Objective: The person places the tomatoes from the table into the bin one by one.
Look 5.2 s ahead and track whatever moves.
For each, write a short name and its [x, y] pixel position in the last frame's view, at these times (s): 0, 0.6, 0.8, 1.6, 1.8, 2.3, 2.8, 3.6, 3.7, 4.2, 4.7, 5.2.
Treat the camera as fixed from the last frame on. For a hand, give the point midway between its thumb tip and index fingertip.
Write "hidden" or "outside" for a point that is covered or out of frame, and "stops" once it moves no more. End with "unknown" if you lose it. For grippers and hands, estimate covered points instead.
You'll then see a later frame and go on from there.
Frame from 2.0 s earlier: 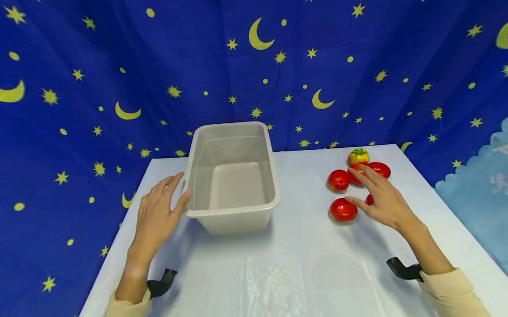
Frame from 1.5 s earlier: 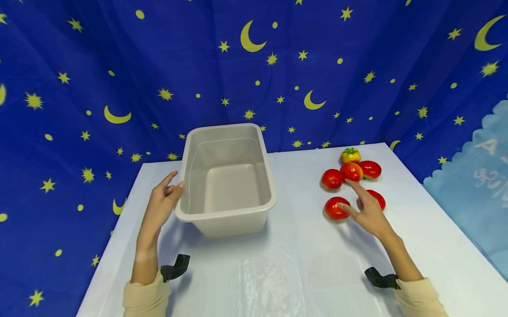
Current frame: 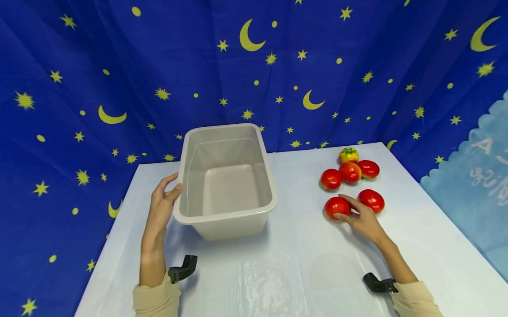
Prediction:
red tomato: [337, 208] [338, 208] [338, 208] [331, 199] [328, 195] [314, 182] [304, 168] [275, 157] [273, 156] [258, 160] [247, 163] [242, 165]
right hand: [336, 205] [336, 204] [337, 204] [332, 195] [328, 190] [315, 178] [306, 163] [278, 152] [276, 152] [260, 155] [249, 158] [244, 161]

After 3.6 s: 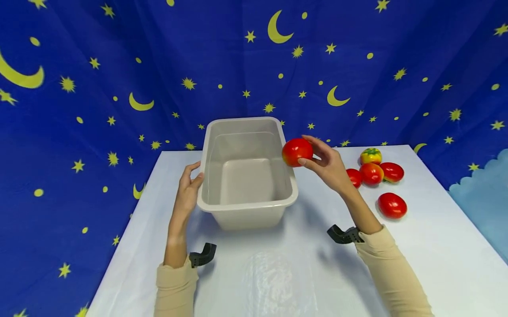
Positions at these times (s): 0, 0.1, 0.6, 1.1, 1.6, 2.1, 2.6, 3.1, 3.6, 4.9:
red tomato: [298, 152] [296, 152] [280, 154] [269, 157] [264, 158] [268, 199] stops
right hand: [300, 148] [298, 148] [282, 150] [270, 152] [265, 155] [267, 154] [275, 151] [299, 145] [331, 143] [356, 156]

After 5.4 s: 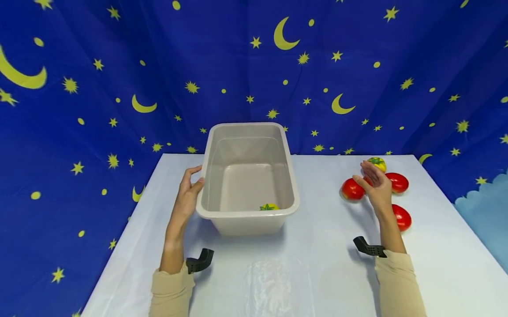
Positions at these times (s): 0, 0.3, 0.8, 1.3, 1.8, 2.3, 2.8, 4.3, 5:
red tomato: [353, 189] [353, 189] [353, 189] [353, 189] [354, 191] [354, 190] [352, 190] [331, 177] [325, 171]
right hand: [358, 168] [356, 173] [353, 177] [351, 182] [347, 187] [346, 187] [346, 186] [330, 171] [323, 167]

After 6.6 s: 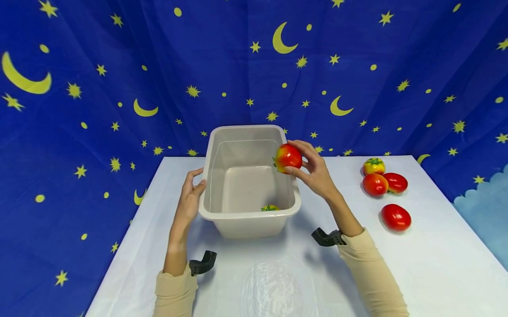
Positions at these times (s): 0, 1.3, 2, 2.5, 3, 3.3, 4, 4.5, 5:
red tomato: [288, 158] [273, 165] [236, 196] stops
right hand: [285, 155] [269, 162] [270, 162] [281, 162] [300, 164] [313, 165] [344, 162] [356, 164] [382, 170]

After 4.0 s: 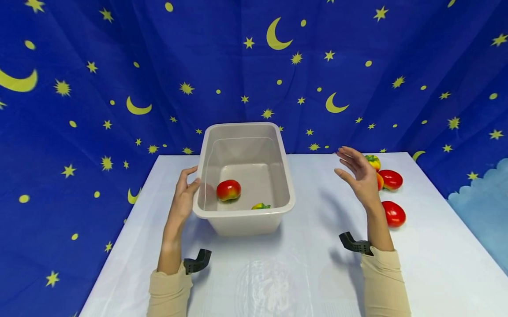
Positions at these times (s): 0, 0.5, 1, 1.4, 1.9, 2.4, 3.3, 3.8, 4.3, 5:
right hand: [338, 159] [351, 162] [377, 167] [389, 174] [397, 181] [399, 196] [389, 212] stops

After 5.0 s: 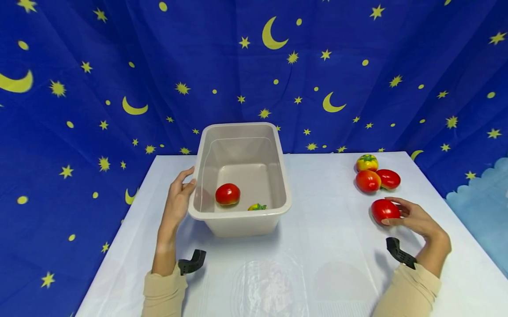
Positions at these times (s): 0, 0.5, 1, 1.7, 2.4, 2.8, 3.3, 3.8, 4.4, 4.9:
red tomato: [386, 211] [381, 203] [363, 193] [327, 181] [322, 165] [310, 153] [284, 144] [279, 145] [268, 149] [263, 154]
right hand: [385, 211] [380, 201] [363, 191] [328, 180] [323, 163] [311, 152] [285, 143] [280, 143] [268, 148] [263, 153]

